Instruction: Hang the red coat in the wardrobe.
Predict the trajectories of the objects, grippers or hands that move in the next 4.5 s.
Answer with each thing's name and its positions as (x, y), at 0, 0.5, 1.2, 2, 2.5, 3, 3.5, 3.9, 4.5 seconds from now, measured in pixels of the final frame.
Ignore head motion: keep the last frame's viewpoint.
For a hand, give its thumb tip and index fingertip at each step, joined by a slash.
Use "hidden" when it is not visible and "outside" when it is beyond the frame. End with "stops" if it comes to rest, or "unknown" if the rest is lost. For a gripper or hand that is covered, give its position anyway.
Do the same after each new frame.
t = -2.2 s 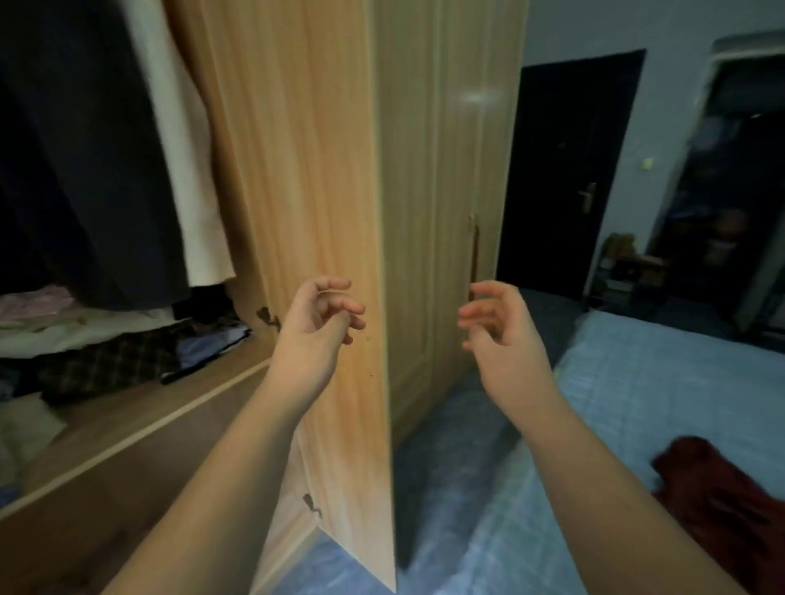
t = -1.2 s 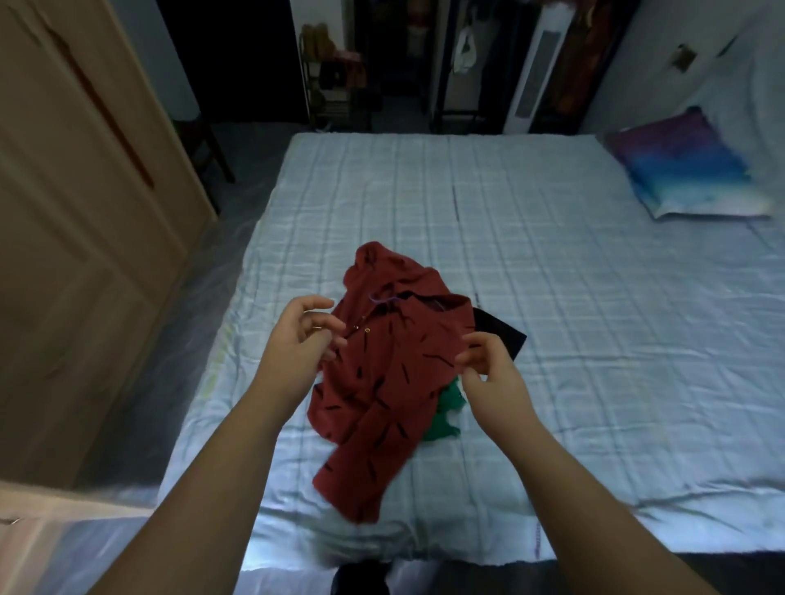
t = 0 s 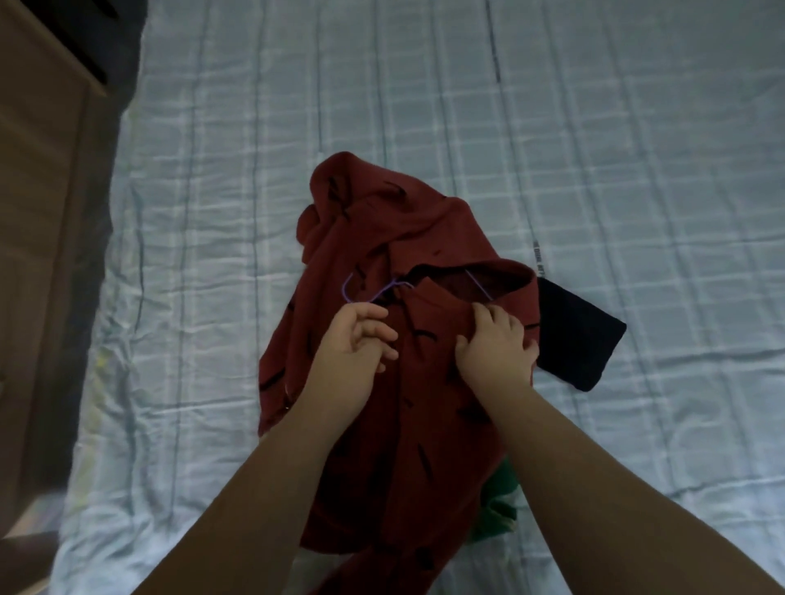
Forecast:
red coat with black dashes: (411, 368) (406, 359) (417, 357) (433, 365) (431, 369) (428, 386) outside hidden hidden
purple wire hanger: (402, 285) (396, 286) (441, 269) (547, 259) (533, 269) (520, 216) (114, 149) hidden hidden
left hand: (371, 345)/(385, 317) (367, 308)/(362, 292) (424, 285)/(445, 249) (448, 290)/(475, 267) (465, 305)/(489, 284) (424, 336)/(456, 304) unknown
right hand: (460, 335)/(477, 302) (461, 332)/(461, 309) (471, 310)/(483, 267) (558, 272)/(551, 281) (557, 331)/(562, 333) (565, 296)/(557, 291) unknown

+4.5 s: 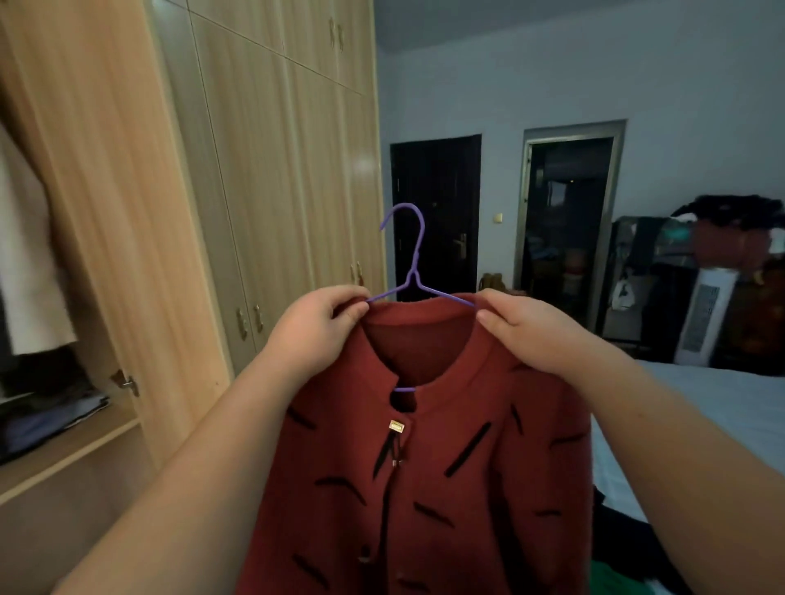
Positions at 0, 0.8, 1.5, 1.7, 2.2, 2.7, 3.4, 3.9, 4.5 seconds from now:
red coat with black dashes: (429, 466) (310, 416) (320, 457) (304, 461) (297, 475) (259, 510) (144, 561) (7, 494) outside
purple wire hanger: (413, 275) (331, 214) (330, 261) (319, 260) (293, 241) (255, 223) (123, 253) outside outside
left hand: (364, 304)/(370, 295) (230, 280)/(234, 276) (212, 287)/(210, 295) (241, 320)/(246, 282) (243, 275)/(246, 266) (189, 261)/(192, 255) (3, 284)/(5, 336) outside outside
right hand: (477, 311)/(466, 307) (389, 233)/(399, 239) (374, 284)/(381, 281) (360, 288)/(368, 291) (388, 326)/(395, 263) (432, 261)/(409, 270) (269, 302)/(259, 288) (104, 331)/(118, 335) outside

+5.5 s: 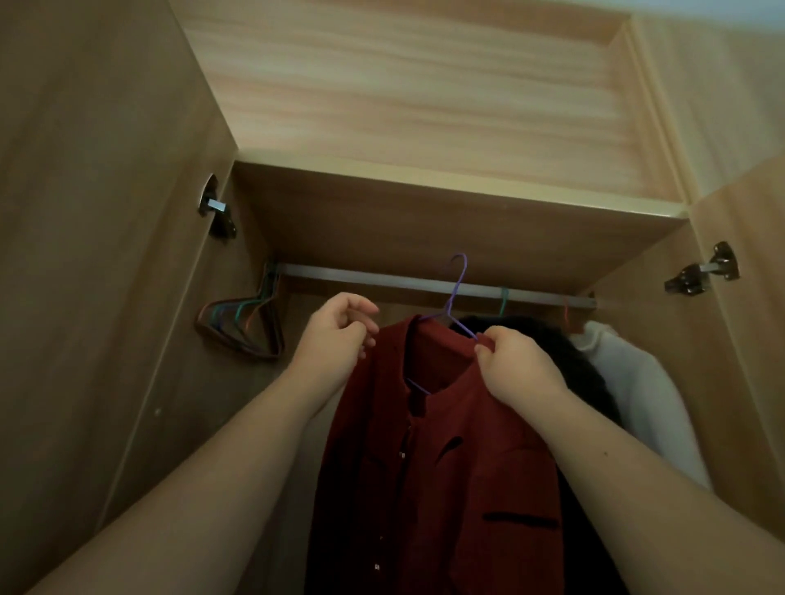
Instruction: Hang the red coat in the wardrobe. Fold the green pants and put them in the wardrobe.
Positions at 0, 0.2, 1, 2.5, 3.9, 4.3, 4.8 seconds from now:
red coat with black dashes: (442, 466) (438, 448) (403, 409) outside hidden hidden hidden
purple wire hanger: (448, 310) (448, 312) (412, 314) hidden hidden hidden hidden
left hand: (352, 330)/(373, 311) (361, 306)/(379, 291) (347, 324)/(363, 315) outside unknown
right hand: (476, 341)/(475, 349) (472, 334)/(471, 337) (429, 338)/(426, 337) outside unknown

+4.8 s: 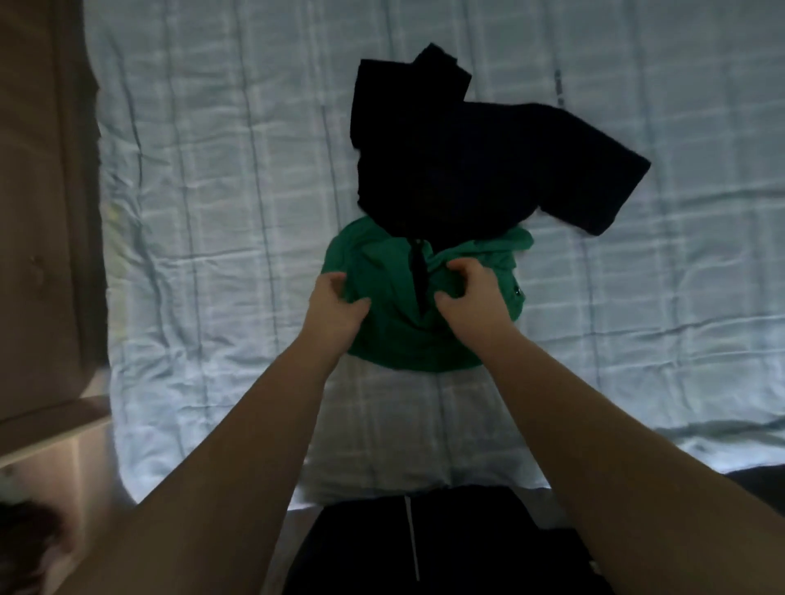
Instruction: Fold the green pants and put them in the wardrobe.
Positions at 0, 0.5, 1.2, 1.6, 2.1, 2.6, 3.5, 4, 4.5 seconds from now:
green pants: (411, 301) (418, 295) (402, 325) (403, 312) (313, 199) hidden hidden hidden hidden
left hand: (369, 301)/(350, 281) (371, 303)/(357, 281) (370, 346)/(386, 332) (356, 342)/(371, 322) unknown
right hand: (436, 296)/(449, 268) (436, 326)/(442, 304) (426, 374)/(461, 341) (447, 324)/(431, 305) unknown

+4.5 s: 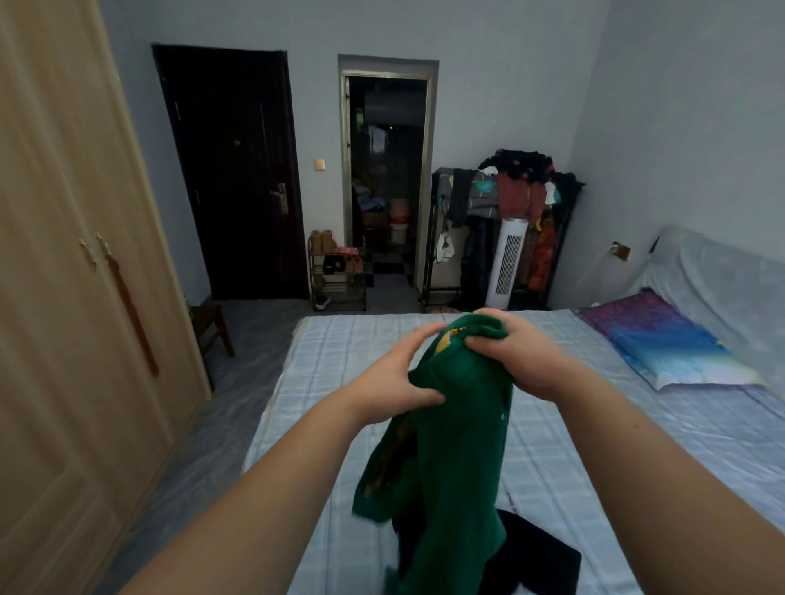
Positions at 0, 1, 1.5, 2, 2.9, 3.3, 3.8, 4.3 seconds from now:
green pants: (454, 448) (487, 460) (523, 498) (493, 490) (380, 467) (396, 498) (391, 493) (401, 501)
left hand: (442, 392)/(445, 327) (441, 392)/(444, 381) (501, 423)/(520, 416) (475, 371)/(493, 369) (367, 333)/(383, 338) (366, 364)/(376, 367) (366, 364)/(375, 369) (372, 372)/(383, 373)
right hand: (462, 339)/(456, 331) (499, 319)/(493, 320) (553, 331)/(537, 329) (565, 338)/(559, 332) (417, 497)/(416, 495) (420, 411)/(415, 420) (454, 428)/(418, 423) (446, 408)/(448, 415)

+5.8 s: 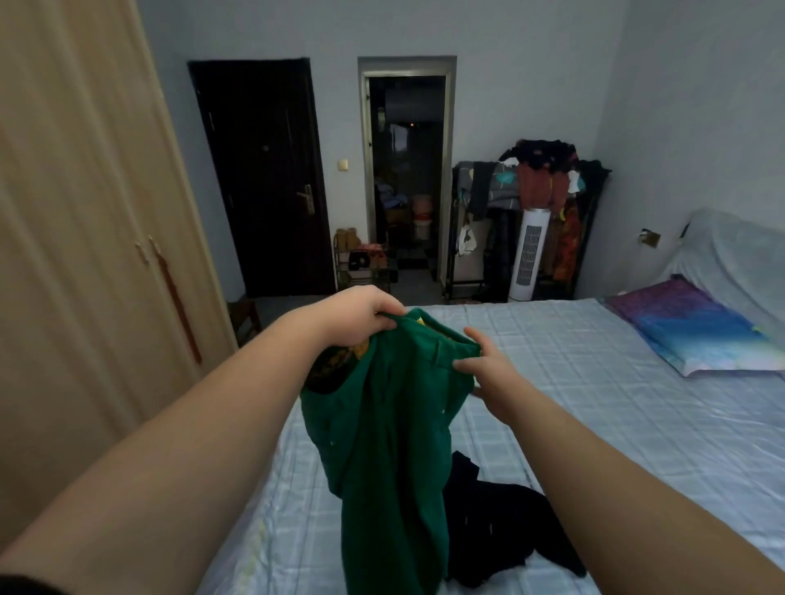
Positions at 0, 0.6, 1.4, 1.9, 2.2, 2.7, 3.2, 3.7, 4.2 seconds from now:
green pants: (392, 448) (380, 415) (427, 397) (432, 364) (441, 354) (422, 425) (327, 554) outside (351, 511)
left hand: (395, 325)/(416, 326) (368, 264)/(388, 264) (372, 273)/(390, 282) (391, 267)/(384, 270) (390, 244)/(383, 238) (368, 284)/(367, 272) (246, 384)/(260, 346) (262, 408)/(270, 392) (317, 416)/(317, 411)
right hand: (456, 369)/(459, 333) (455, 336)/(436, 302) (480, 287)/(471, 285) (480, 276)/(491, 272) (491, 245)/(488, 209) (483, 273)/(464, 267) (448, 344)/(424, 331) (411, 391)/(388, 384) (386, 402)/(379, 398)

